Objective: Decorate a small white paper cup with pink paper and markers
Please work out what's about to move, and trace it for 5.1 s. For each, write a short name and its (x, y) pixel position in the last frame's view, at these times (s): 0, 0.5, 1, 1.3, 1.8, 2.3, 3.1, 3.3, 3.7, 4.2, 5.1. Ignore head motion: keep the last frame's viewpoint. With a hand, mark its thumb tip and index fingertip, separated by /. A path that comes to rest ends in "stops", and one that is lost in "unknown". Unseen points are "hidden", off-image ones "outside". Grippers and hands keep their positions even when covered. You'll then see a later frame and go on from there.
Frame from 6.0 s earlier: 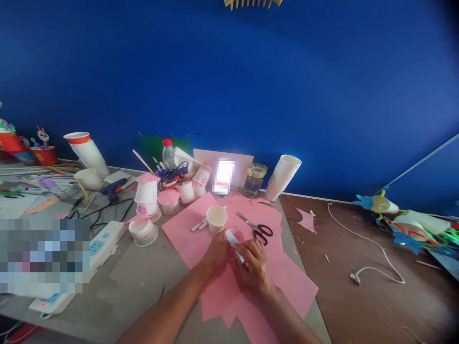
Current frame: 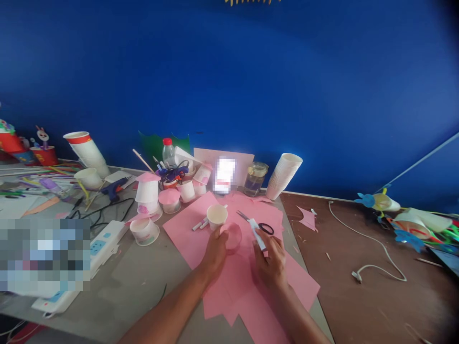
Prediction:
white glue stick: (257, 235) (261, 234) (262, 232) (262, 232) (256, 232) (257, 233) (237, 246) (236, 244) (244, 243) (238, 245) (238, 245)
pink paper circle: (232, 237) (237, 238) (241, 239) (242, 239) (240, 247) (240, 251) (233, 243) (233, 242) stops
left hand: (231, 231)/(232, 226) (237, 234)/(239, 229) (239, 233)/(248, 229) (248, 246)/(248, 230) (241, 249)/(248, 240) unknown
right hand: (256, 242)/(253, 230) (251, 242)/(257, 228) (252, 240)/(259, 225) (255, 240)/(259, 225) (253, 242)/(251, 227) (254, 243)/(253, 227) (241, 254)/(231, 244) (241, 251)/(231, 242) (245, 246)/(239, 238) (241, 251)/(234, 244) (241, 251)/(234, 244)

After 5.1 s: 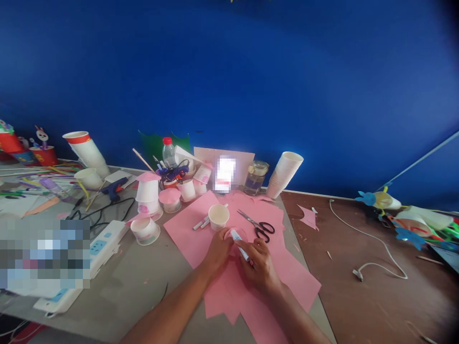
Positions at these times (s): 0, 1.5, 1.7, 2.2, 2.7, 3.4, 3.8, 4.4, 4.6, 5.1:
white glue stick: (240, 245) (243, 248) (245, 246) (246, 248) (247, 245) (247, 244) (250, 243) (254, 248) (252, 248) (255, 244)
pink paper circle: (232, 239) (230, 238) (230, 238) (231, 238) (235, 240) (238, 241) (240, 241) (240, 241) (240, 242) (243, 245)
left hand: (238, 240)/(241, 236) (228, 233)/(231, 233) (228, 233)/(230, 235) (229, 234)/(231, 233) (240, 237)/(243, 231) (245, 247)/(245, 246) (244, 252)/(246, 250) (243, 256)/(252, 243) (243, 258)/(252, 250) (247, 261)/(253, 253)
right hand: (242, 250)/(235, 243) (241, 251)/(237, 242) (244, 251)/(239, 241) (245, 248)/(240, 241) (247, 251)/(240, 240) (247, 248)/(242, 239) (249, 247)/(244, 238) (251, 249)/(246, 244) (250, 248)/(244, 245) (253, 246)/(248, 238)

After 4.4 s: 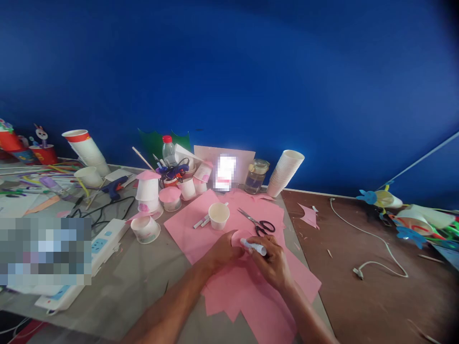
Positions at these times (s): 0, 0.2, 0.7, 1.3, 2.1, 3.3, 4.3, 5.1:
white glue stick: (254, 247) (252, 246) (255, 243) (261, 240) (254, 243) (254, 241) (269, 228) (266, 227)
left hand: (243, 254)/(252, 242) (243, 256)/(252, 249) (248, 259)/(254, 251) (243, 250)/(249, 240) (240, 250)/(247, 236) (238, 249)/(247, 240) (244, 244)/(243, 240) (249, 244)/(248, 237)
right hand: (252, 247)/(246, 243) (250, 247)/(244, 243) (253, 245)/(248, 237) (261, 242)/(257, 234) (252, 243)/(246, 236) (252, 240)/(247, 236) (267, 232)/(267, 221) (260, 237)/(264, 220)

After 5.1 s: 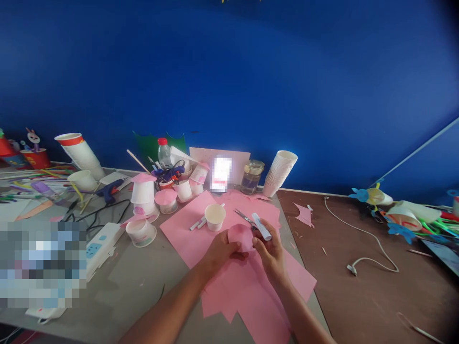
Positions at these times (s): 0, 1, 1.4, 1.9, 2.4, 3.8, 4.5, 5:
white glue stick: (261, 226) (271, 232) (272, 231) (270, 228) (268, 228) (259, 228) (269, 229) (249, 243)
pink paper circle: (240, 238) (251, 238) (250, 234) (247, 233) (246, 236) (244, 238) (235, 241) (234, 240)
left hand: (245, 244)/(244, 238) (244, 236)/(240, 235) (243, 238)/(244, 240) (239, 232)/(243, 236) (238, 234)/(235, 231) (227, 222)/(244, 227) (232, 228)/(236, 231) (234, 229)/(240, 229)
right hand: (255, 237)/(259, 219) (261, 239)/(263, 226) (263, 238)/(267, 224) (260, 238)/(266, 223) (260, 237)/(265, 222) (255, 234)/(257, 222) (269, 234)/(266, 222) (245, 247)/(242, 237)

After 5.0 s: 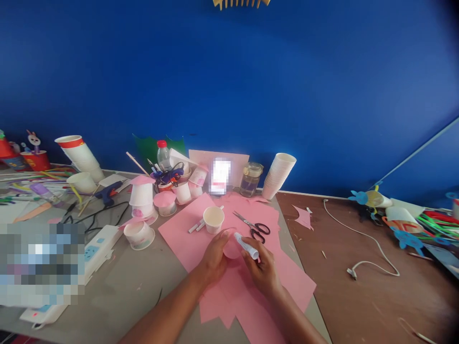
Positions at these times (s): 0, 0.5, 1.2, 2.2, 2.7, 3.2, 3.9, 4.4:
left hand: (232, 232)/(238, 232) (228, 230)/(234, 229) (229, 231)/(236, 230) (227, 230)/(233, 231) (230, 231)/(235, 234) (232, 233)/(232, 238) (236, 252)/(240, 232) unknown

